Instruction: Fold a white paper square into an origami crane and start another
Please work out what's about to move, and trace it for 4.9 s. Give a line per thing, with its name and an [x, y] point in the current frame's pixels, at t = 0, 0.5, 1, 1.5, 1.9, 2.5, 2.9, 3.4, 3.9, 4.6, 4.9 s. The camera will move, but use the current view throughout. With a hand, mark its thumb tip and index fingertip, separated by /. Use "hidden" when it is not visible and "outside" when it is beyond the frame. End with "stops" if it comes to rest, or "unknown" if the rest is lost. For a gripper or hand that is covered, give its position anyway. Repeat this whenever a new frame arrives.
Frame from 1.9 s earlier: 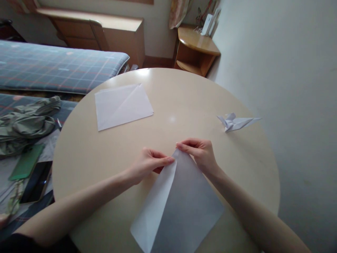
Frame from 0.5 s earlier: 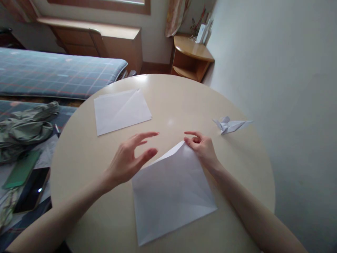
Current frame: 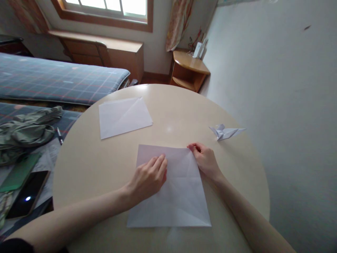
white paper square: [170, 184] [161, 178] [158, 161] [158, 157] [159, 147] [157, 145] [157, 145] [157, 145] [157, 146] [158, 153] [157, 153]
left hand: [165, 169]/[167, 162] [165, 173]/[171, 160] [160, 169]/[171, 166] [162, 204]/[172, 203] [156, 171]/[158, 171] [148, 153]/[151, 148] [156, 166]/[168, 162] [154, 166]/[164, 160] [154, 168]/[161, 161] [159, 181]/[165, 166] [157, 181]/[164, 167]
right hand: [190, 145]/[187, 149] [189, 155]/[175, 149] [190, 164]/[176, 158] [187, 165]/[176, 158] [184, 171]/[176, 163] [181, 159]/[182, 164] [182, 162]/[184, 166] [184, 160]/[183, 161] [181, 177]/[170, 167] [187, 183]/[174, 169] [185, 182]/[173, 169]

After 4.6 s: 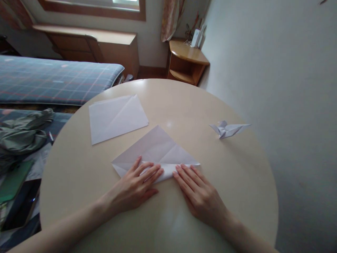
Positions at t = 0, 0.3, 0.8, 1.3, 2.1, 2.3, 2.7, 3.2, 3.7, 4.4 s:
right hand: [187, 188]/[173, 174] [186, 187]/[172, 173] [187, 187]/[172, 174] [187, 187]/[171, 174] [191, 184]/[179, 171] [198, 183]/[186, 170] [211, 164]/[204, 157] [196, 162]/[197, 164] [196, 161]/[198, 166] [207, 165]/[198, 161]

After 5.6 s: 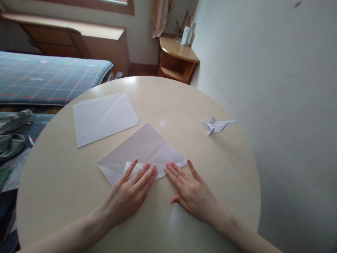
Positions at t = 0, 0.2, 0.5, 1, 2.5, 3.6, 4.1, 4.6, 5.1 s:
left hand: [148, 186]/[158, 173] [148, 186]/[158, 172] [148, 186]/[158, 173] [148, 185]/[158, 172] [149, 185]/[158, 173] [149, 185]/[158, 172] [149, 185]/[158, 172] [150, 184]/[158, 172] [140, 207]/[150, 186]
right hand: [167, 199]/[164, 171] [181, 192]/[173, 168] [191, 184]/[180, 166] [204, 167]/[196, 165] [171, 170]/[177, 180] [168, 170]/[172, 181] [162, 175]/[168, 185] [172, 166]/[173, 174] [172, 181]/[166, 156]

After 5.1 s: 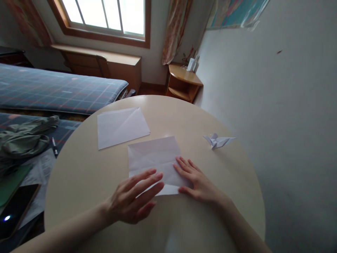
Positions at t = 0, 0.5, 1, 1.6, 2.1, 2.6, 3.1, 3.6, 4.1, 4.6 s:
white paper square: [155, 167] [165, 165] [167, 168] [169, 172] [170, 170] [164, 154] [165, 156] [165, 156] [166, 154] [168, 153]
left hand: [152, 203]/[162, 184] [155, 187]/[159, 180] [147, 171]/[153, 163] [149, 181]/[158, 172] [154, 190]/[158, 186] [163, 183]/[162, 180] [159, 187]/[168, 172] [160, 185]/[168, 170] [161, 179]/[163, 167] [156, 172]/[161, 169]
right hand: [177, 189]/[173, 165] [184, 177]/[179, 169] [174, 212]/[163, 182] unknown

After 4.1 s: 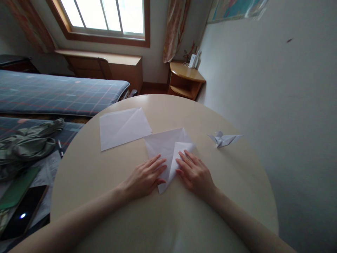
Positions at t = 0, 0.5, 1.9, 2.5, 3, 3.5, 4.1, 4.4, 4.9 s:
white paper square: [169, 155] [171, 153] [178, 157] stops
left hand: [165, 180]/[167, 167] [159, 172]/[164, 170] [158, 187]/[166, 175] [159, 187]/[166, 175] [159, 186]/[165, 175] [159, 186]/[165, 175] [162, 191]/[167, 177] [166, 202]/[169, 186] [169, 206]/[168, 184]
right hand: [179, 169]/[176, 160] [181, 169]/[175, 161] [182, 182]/[174, 172] stops

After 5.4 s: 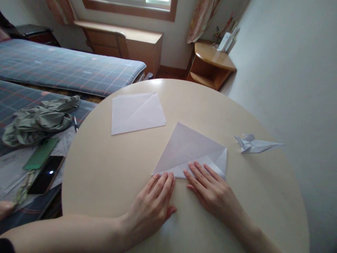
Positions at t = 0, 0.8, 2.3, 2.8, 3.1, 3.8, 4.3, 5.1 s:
left hand: [175, 205]/[175, 181] [172, 197]/[173, 173] [176, 199]/[176, 178] [174, 203]/[172, 175] [171, 204]/[174, 185] [179, 221]/[177, 183] [179, 209]/[177, 177] [184, 198]/[185, 177]
right hand: [191, 184]/[184, 172] [193, 183]/[184, 173] [192, 182]/[186, 171] [192, 182]/[185, 171] [193, 182]/[186, 171] [192, 183]/[186, 171] [192, 183]/[185, 172] [200, 181]/[188, 167]

